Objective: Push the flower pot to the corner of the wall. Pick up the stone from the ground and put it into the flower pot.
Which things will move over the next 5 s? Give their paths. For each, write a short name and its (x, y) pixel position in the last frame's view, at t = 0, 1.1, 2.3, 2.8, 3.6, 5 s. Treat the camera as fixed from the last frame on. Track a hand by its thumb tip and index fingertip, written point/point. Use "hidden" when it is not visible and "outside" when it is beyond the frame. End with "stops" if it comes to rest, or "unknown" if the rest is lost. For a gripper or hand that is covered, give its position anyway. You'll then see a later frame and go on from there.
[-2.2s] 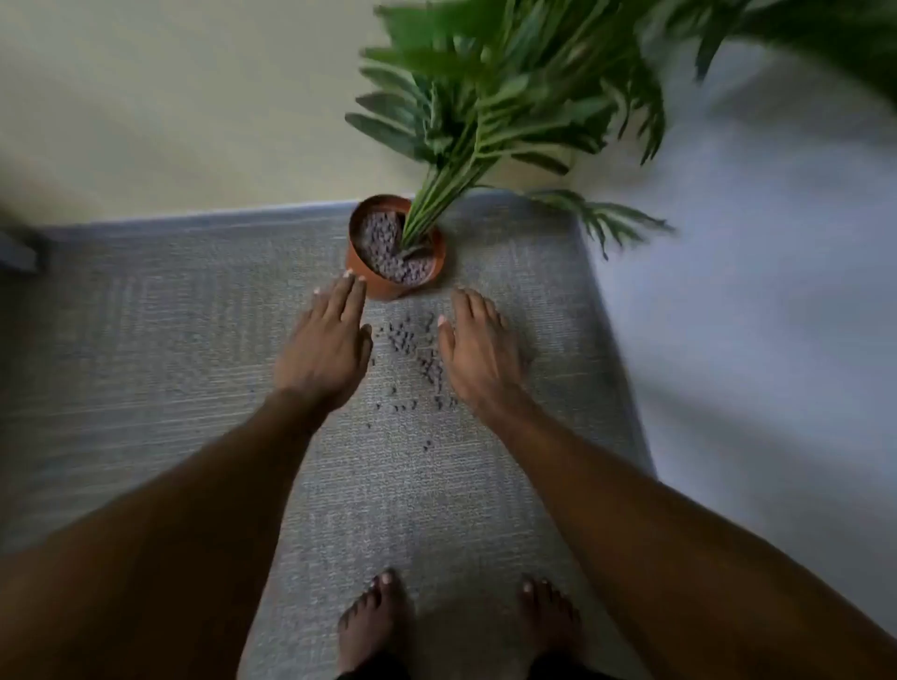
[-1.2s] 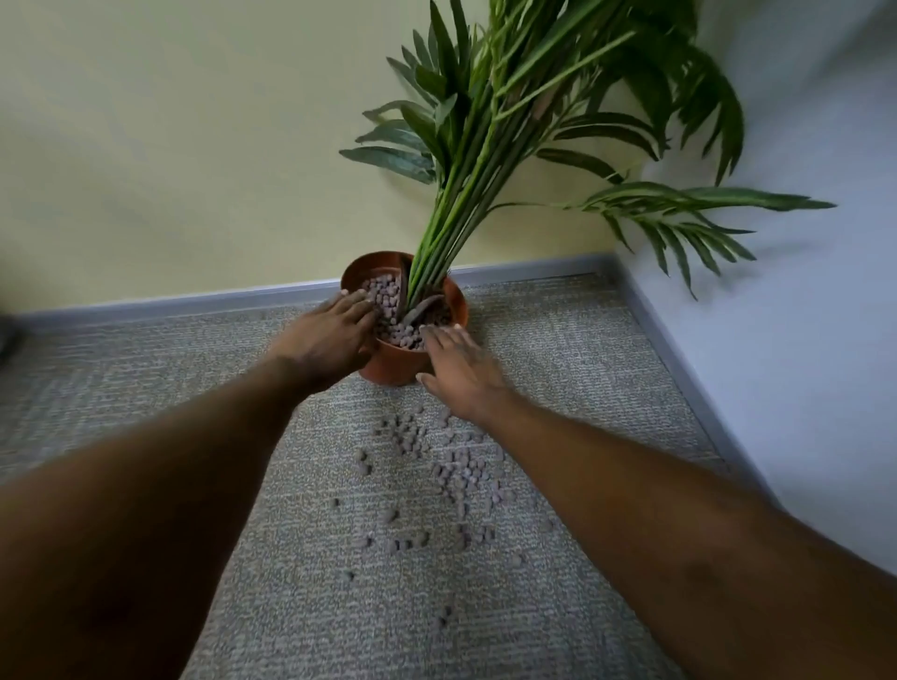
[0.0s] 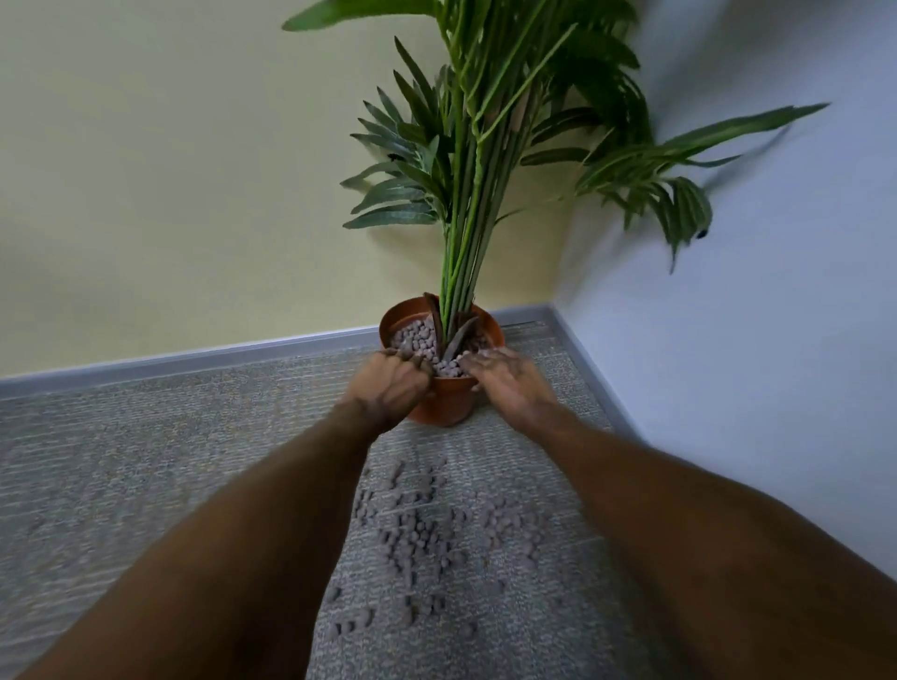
orange flower pot with green plant: (442, 359) (521, 345) stops
handful of small gray stones: hidden hidden hidden (400, 486) (394, 481) (499, 336)
left hand: (432, 390)/(419, 369) (506, 376)/(505, 338) (374, 493)/(369, 452) (363, 490)/(367, 454) (379, 484)/(388, 490) (409, 483)/(417, 481)
right hand: (474, 371)/(460, 337) (554, 372)/(552, 341) (421, 488)/(421, 450) (418, 498)/(426, 449) (403, 486)/(397, 479) (489, 343)/(490, 334)

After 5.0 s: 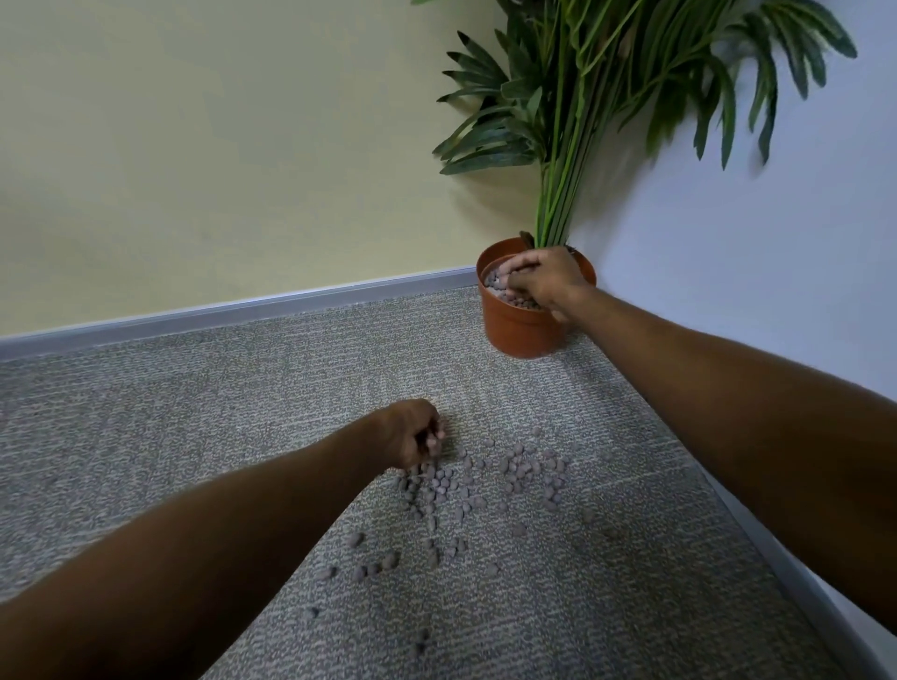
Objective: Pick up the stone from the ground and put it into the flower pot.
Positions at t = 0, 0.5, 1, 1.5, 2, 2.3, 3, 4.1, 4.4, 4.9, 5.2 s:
handful of small gray stones: hidden hidden hidden hidden (355, 463) (339, 460) (374, 466) (519, 281) hidden hidden hidden
left hand: (426, 432)/(435, 429) (453, 361)/(456, 354) (493, 276)/(505, 273) (426, 317)/(433, 309) (291, 496)/(274, 485) (297, 525)/(286, 515) (328, 487)/(332, 479) (354, 457)/(363, 448) (410, 388)/(418, 378) (502, 298)/(509, 288) (509, 289)/(517, 276)
right hand: (506, 287)/(506, 278) (520, 285)/(515, 274) (542, 305)/(537, 301) (509, 326)/(503, 313) (364, 473)/(356, 424) (348, 485)/(325, 438) (374, 474)/(385, 475) (523, 291)/(515, 287) (541, 293)/(535, 287) (559, 306)/(548, 305) (559, 307)/(546, 307)

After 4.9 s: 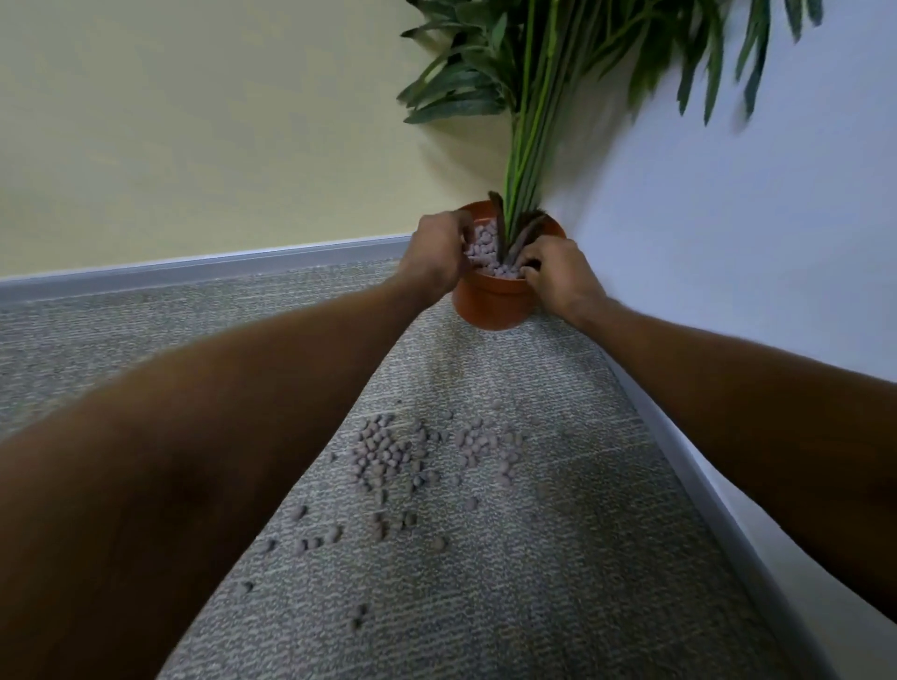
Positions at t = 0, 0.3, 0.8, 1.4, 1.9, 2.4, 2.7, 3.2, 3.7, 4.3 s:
handful of small gray stones: (378, 449) (378, 449) (378, 449) (378, 449) (380, 440) (378, 428) (399, 425) (422, 414) (477, 249) hidden
left hand: (465, 262)/(473, 251) (475, 253)/(485, 240) (401, 300)/(406, 287) (331, 465)/(328, 400) (362, 471)/(361, 427) (362, 453)/(359, 435) (379, 435)/(374, 427) (371, 385)/(385, 394) (374, 430)/(372, 396) (384, 439)/(379, 401)
right hand: (527, 274)/(516, 272) (527, 275)/(513, 274) (475, 326)/(466, 317) (389, 482)/(381, 394) (385, 471)/(372, 422) (381, 440)/(378, 432) (396, 411)/(383, 418) (406, 400)/(398, 415) (462, 268)/(456, 256) (479, 237)/(470, 233)

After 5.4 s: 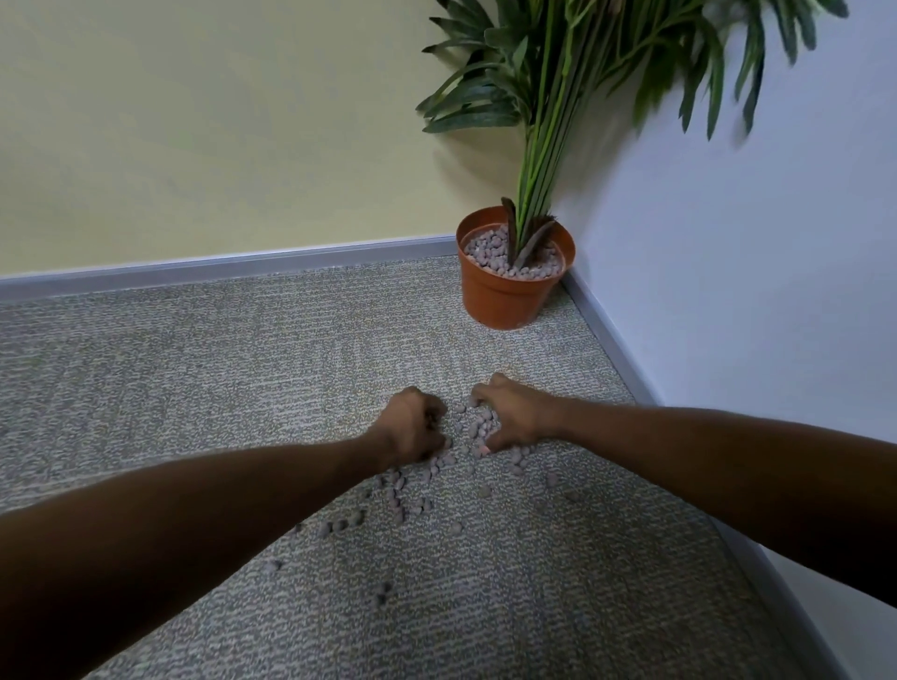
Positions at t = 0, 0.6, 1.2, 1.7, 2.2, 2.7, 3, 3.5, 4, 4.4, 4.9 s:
handful of small gray stones: (485, 423) (484, 429) (490, 398) (547, 249) hidden hidden hidden hidden hidden hidden hidden
handful of small gray stones: hidden hidden hidden hidden hidden (517, 452) (517, 452) (517, 452) (517, 452) (517, 452) (510, 433)
left hand: (442, 444)/(438, 427) (463, 420)/(467, 416) (440, 427)/(457, 432) (457, 435)/(460, 441) (448, 435)/(454, 442) (455, 358)/(462, 358) (468, 251)/(472, 242) (468, 238)/(478, 238) (461, 412)/(465, 392) (463, 413)/(476, 406) (494, 441)/(492, 418)
right hand: (484, 451)/(476, 406) (494, 448)/(477, 419) (496, 403)/(490, 406) (540, 259)/(538, 251) (560, 260)/(554, 257) (546, 359)/(548, 364) (533, 376)/(538, 382) (564, 370)/(566, 372) (567, 437)/(568, 411) (530, 427)/(524, 416) (515, 480)/(504, 415)

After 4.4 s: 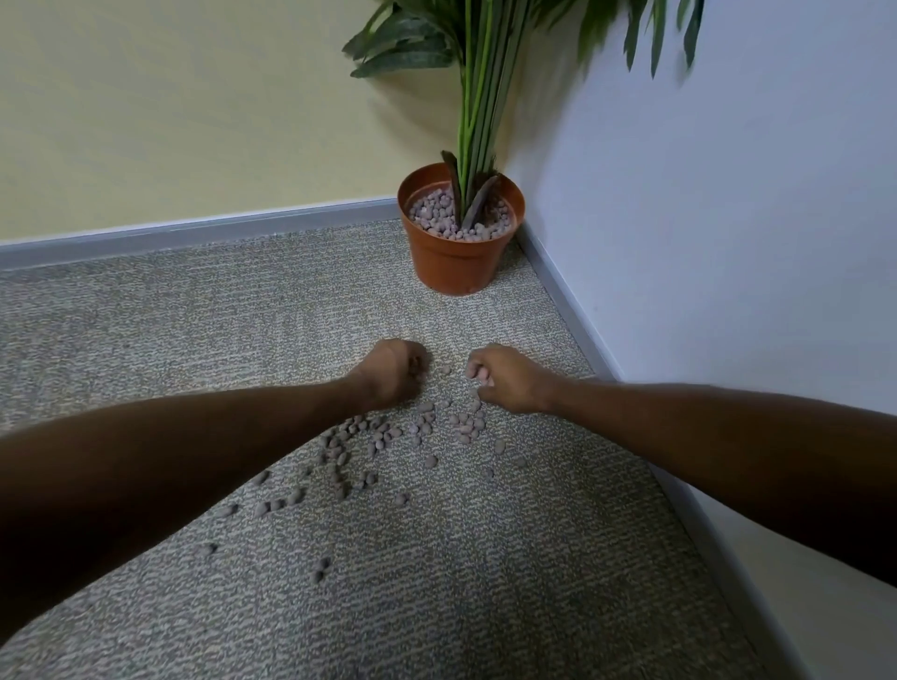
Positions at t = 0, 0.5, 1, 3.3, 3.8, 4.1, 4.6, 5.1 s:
handful of small gray stones: (465, 421) (458, 402) (455, 396) (437, 210) hidden hidden hidden hidden
left hand: (410, 384)/(424, 377) (440, 412)/(439, 388) (437, 412)/(441, 401) (396, 201)/(410, 192) unknown
right hand: (479, 396)/(473, 384) (462, 449)/(453, 384) (455, 419)/(460, 398) (471, 208)/(455, 200) (478, 271)/(471, 285) (450, 426)/(457, 429) (486, 609)/(464, 589) (491, 499)/(476, 500)

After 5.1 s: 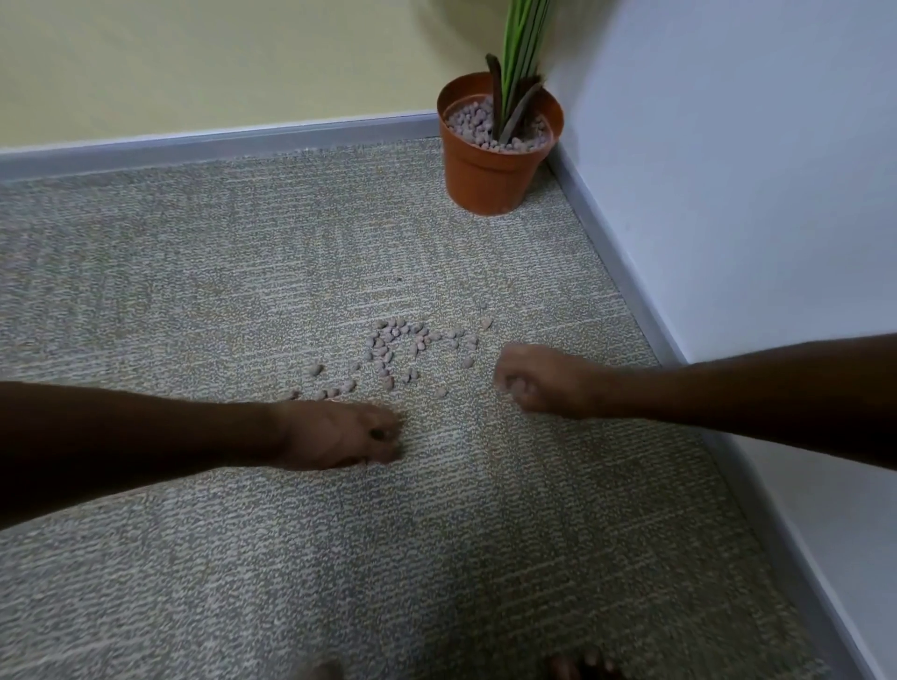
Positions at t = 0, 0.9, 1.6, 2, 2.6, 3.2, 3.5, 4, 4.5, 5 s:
handful of small gray stones: (398, 338) (398, 338) (398, 338) (398, 338) (398, 338) (398, 338) (408, 333) (402, 323) (393, 321) (425, 285)
left hand: (384, 471)/(410, 452) (451, 387)/(461, 388) (463, 319)/(467, 323) (467, 157)/(476, 154) (475, 128)/(485, 120) (384, 326)/(378, 312) (388, 348)/(384, 325) (391, 327)/(394, 324) (381, 322)/(389, 326) (373, 328)/(388, 334)
right hand: (524, 391)/(511, 392) (509, 385)/(507, 389) (547, 125)/(538, 118) (552, 129)/(541, 119) (511, 172)/(508, 180) (420, 335)/(411, 293) (420, 357)/(408, 315) (408, 333)/(405, 329) (399, 321)/(398, 327) (421, 296)/(418, 296)

